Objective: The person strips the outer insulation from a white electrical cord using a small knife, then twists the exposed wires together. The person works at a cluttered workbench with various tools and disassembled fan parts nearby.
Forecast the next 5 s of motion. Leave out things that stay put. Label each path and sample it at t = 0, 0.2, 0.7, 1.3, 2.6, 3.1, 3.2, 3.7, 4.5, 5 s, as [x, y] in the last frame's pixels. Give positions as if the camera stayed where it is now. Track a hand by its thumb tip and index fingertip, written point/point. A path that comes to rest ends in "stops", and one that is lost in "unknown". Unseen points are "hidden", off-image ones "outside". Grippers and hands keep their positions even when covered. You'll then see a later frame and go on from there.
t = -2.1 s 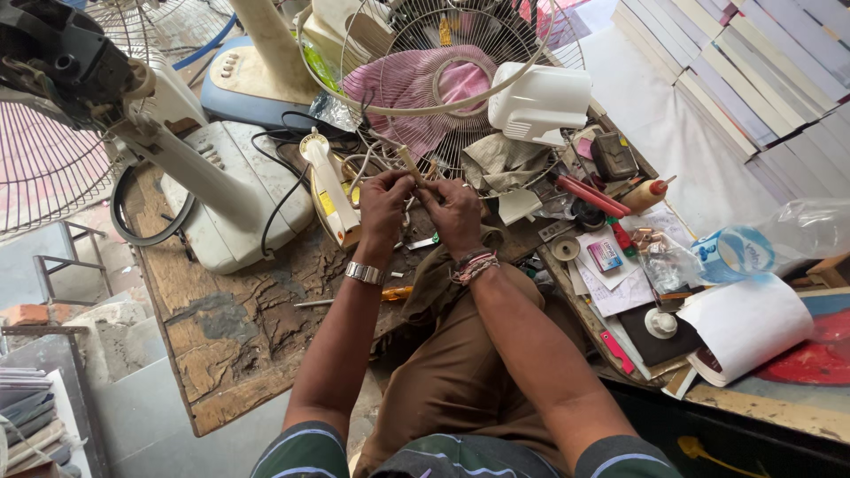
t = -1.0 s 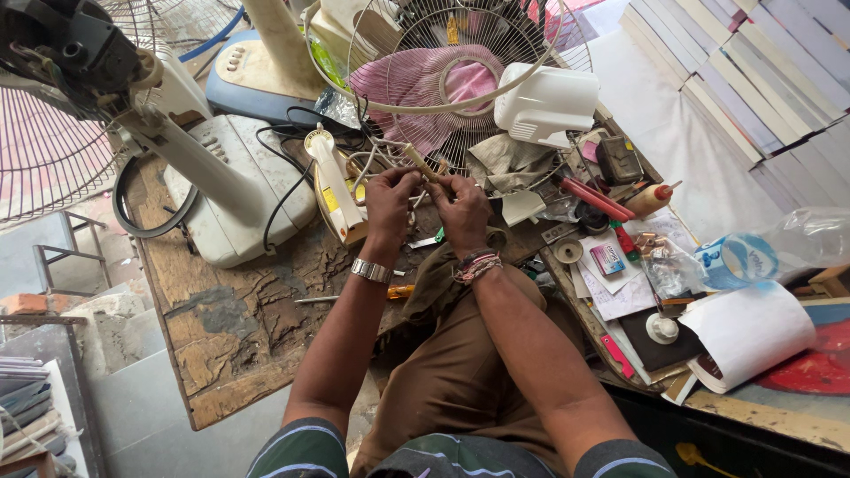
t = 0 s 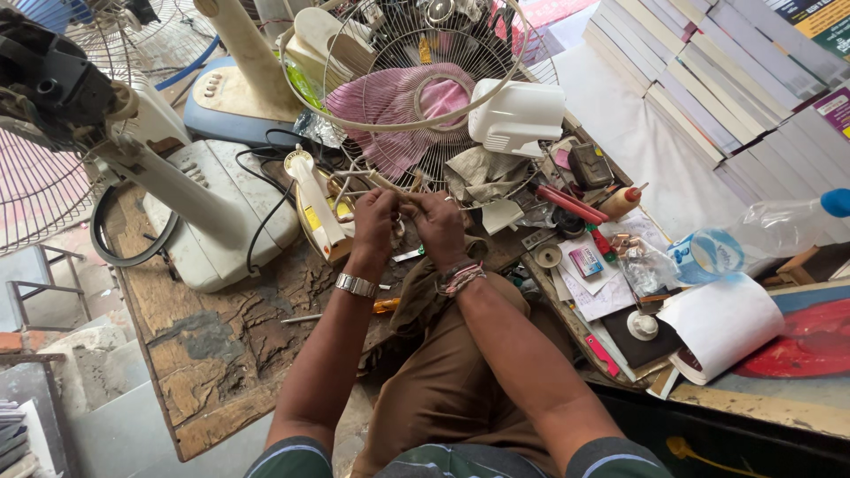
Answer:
left hand: [395, 192]/[399, 201] [397, 188]/[400, 191] [375, 171]/[380, 184] [390, 173]/[393, 186] [380, 164]/[373, 181] [369, 171]/[375, 190] [369, 179]/[380, 196] [400, 197]/[397, 189] [403, 200]/[401, 192] [403, 195]/[393, 196]
right hand: [402, 209]/[407, 196] [406, 202]/[413, 191] [414, 203]/[407, 195] [411, 207]/[401, 205] [416, 208]/[407, 200] [412, 201]/[414, 191] [417, 197]/[419, 189] [416, 198]/[423, 192] [412, 202]/[417, 197] [409, 203]/[412, 195]

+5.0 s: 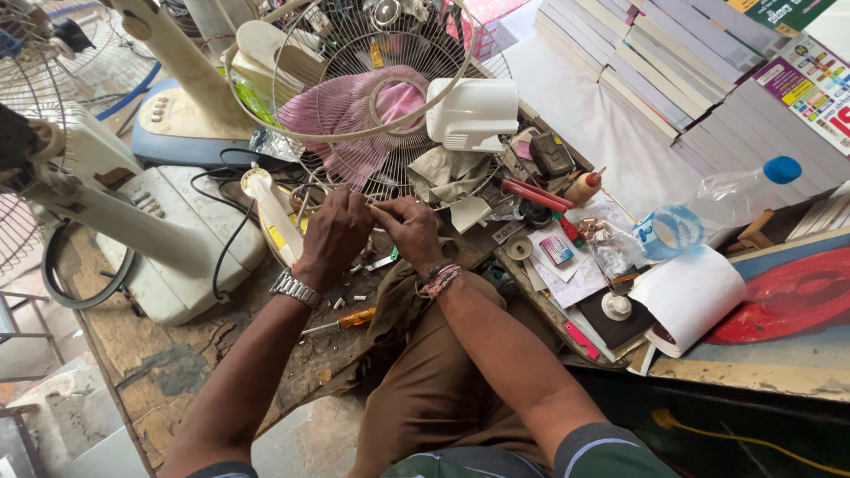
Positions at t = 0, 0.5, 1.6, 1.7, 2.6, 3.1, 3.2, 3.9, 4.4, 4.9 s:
white electrical cord: [348, 190] [368, 199] [348, 209] [351, 208] [350, 207] [348, 209] [351, 209] [345, 206] [347, 209] [343, 202]
small green-handled knife: [385, 260] [385, 260] [385, 260] [385, 260] [385, 260] [382, 249] [382, 247] [378, 231] [385, 237] [381, 243]
left hand: [367, 205]/[357, 207] [372, 211]/[369, 193] [322, 192]/[315, 188] [322, 191]/[318, 190] [321, 188]/[317, 191] [320, 187]/[322, 197] [322, 189]/[322, 198] [319, 193]/[324, 186] [336, 206]/[334, 199] [352, 219]/[348, 213]
right hand: [374, 212]/[376, 204] [382, 203]/[382, 195] [397, 204]/[394, 196] [406, 199]/[403, 193] [390, 231]/[385, 230] [398, 257]/[390, 254] [399, 258]/[390, 253] [382, 219]/[380, 217] [386, 211]/[382, 213] [380, 212]/[377, 215]

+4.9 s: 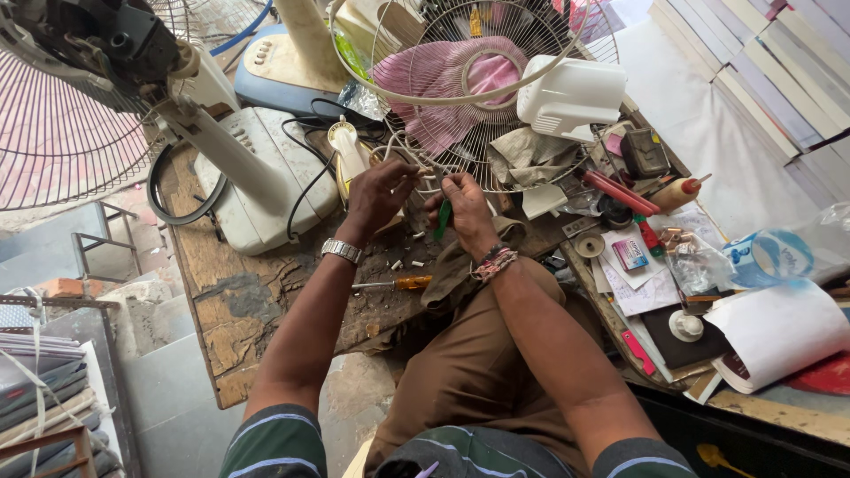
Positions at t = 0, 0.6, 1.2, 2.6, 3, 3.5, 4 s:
white electrical cord: [412, 162] [408, 171] [408, 170] [414, 179] [415, 175] [416, 180] [429, 174]
small green-handled knife: [442, 210] [435, 214] [435, 221] [462, 206] [460, 203] [463, 201] [465, 192]
left hand: [418, 180]/[415, 174] [414, 185]/[414, 179] [419, 188]/[417, 180] [409, 187]/[417, 194] [403, 179]/[414, 180] [411, 189]/[421, 186] [427, 186]/[436, 190]
right hand: [446, 179]/[442, 182] [437, 185]/[433, 191] [433, 188]/[429, 194] [460, 188]/[456, 180] [460, 186]/[455, 178] [463, 184]/[464, 170] [466, 181]/[469, 168]

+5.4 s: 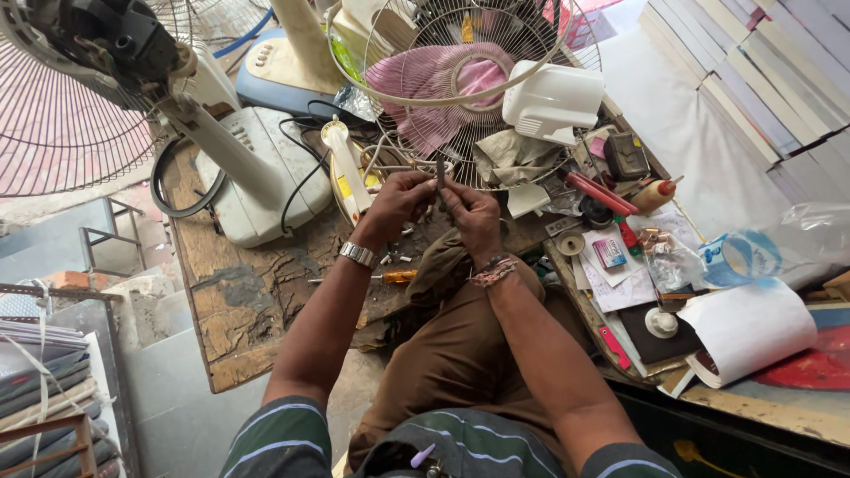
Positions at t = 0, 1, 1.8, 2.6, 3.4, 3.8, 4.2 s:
white electrical cord: [412, 170] [415, 173] [413, 175] [435, 173] stops
small green-handled knife: [441, 183] [439, 184] [449, 180] [440, 222] stops
left hand: [432, 184]/[442, 189] [434, 187]/[439, 198] [409, 168]/[416, 168] [438, 201]/[451, 196] [447, 192]/[442, 193] [434, 181]/[432, 189] [429, 178]/[432, 188]
right hand: [444, 195]/[443, 180] [445, 197]/[443, 181] [447, 193]/[444, 181] [476, 174]/[460, 180] [458, 181]/[464, 171] [455, 185]/[462, 176] [467, 180]/[475, 168]

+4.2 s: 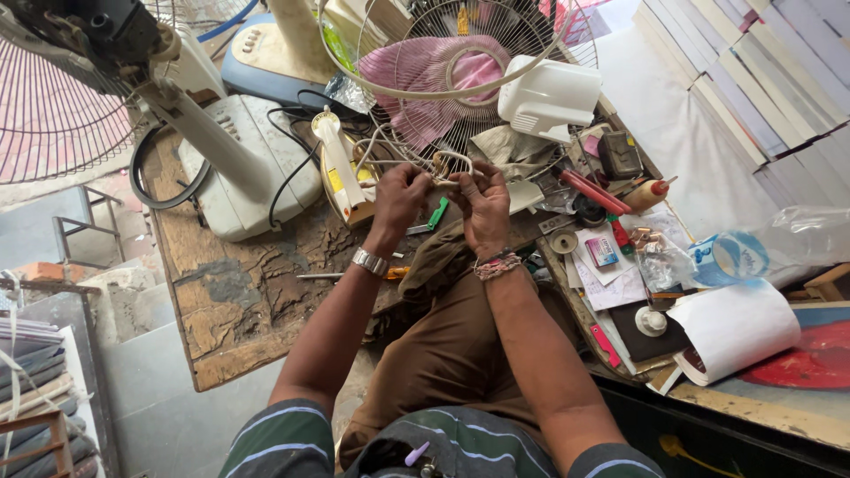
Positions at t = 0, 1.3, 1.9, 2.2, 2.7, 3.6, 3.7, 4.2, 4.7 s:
white electrical cord: [436, 162] [457, 172] [431, 167] stops
left hand: [427, 172]/[429, 182] [489, 269]/[474, 272] [366, 200]/[361, 198] [331, 208]/[324, 213] [309, 207]/[306, 213] [439, 204]/[434, 197] [438, 204]/[437, 201] [429, 197]/[438, 206] [427, 201]/[431, 207]
right hand: [466, 175]/[474, 163] [492, 168]/[484, 168] [467, 181]/[460, 183] [464, 182]/[458, 184] [461, 181]/[454, 181] [461, 179]/[457, 177] [461, 179]/[458, 177] [447, 190]/[441, 186] [433, 198]/[442, 196]

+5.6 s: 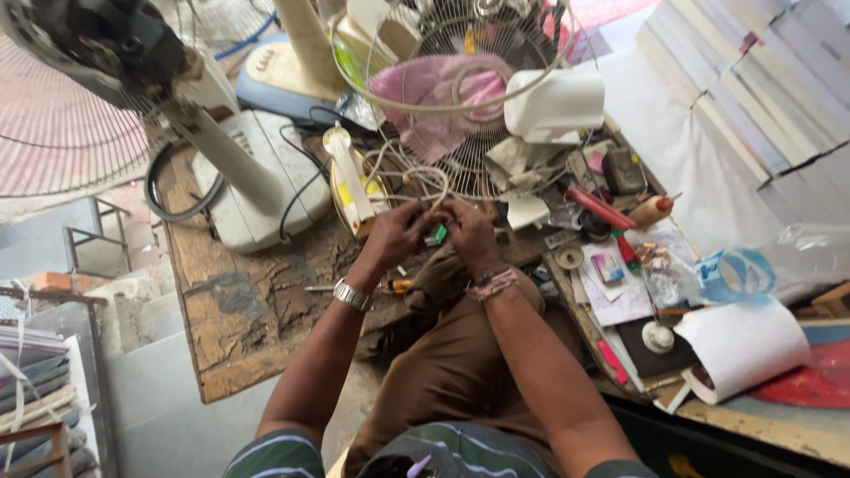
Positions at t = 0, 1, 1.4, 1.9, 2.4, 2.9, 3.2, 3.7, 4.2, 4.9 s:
white electrical cord: [422, 183] [410, 185] [415, 175] [419, 175] [425, 171] [422, 172] [419, 173] [420, 172] [410, 163] [401, 169]
left hand: [430, 213]/[431, 222] [400, 134]/[418, 157] [407, 163]/[429, 153] [416, 177]/[429, 157] [431, 178]/[442, 180] [426, 184]/[429, 185] [425, 187]/[421, 197] [424, 185]/[430, 193] [415, 188]/[423, 189] [386, 182]/[401, 179]
right hand: [439, 213]/[441, 203] [455, 201]/[456, 199] [449, 204]/[452, 205] [447, 207]/[459, 185] [450, 199]/[438, 213] [444, 204]/[433, 209] [437, 209]/[447, 204] [446, 210]/[461, 208] [449, 202]/[451, 202] [436, 237]/[436, 232]

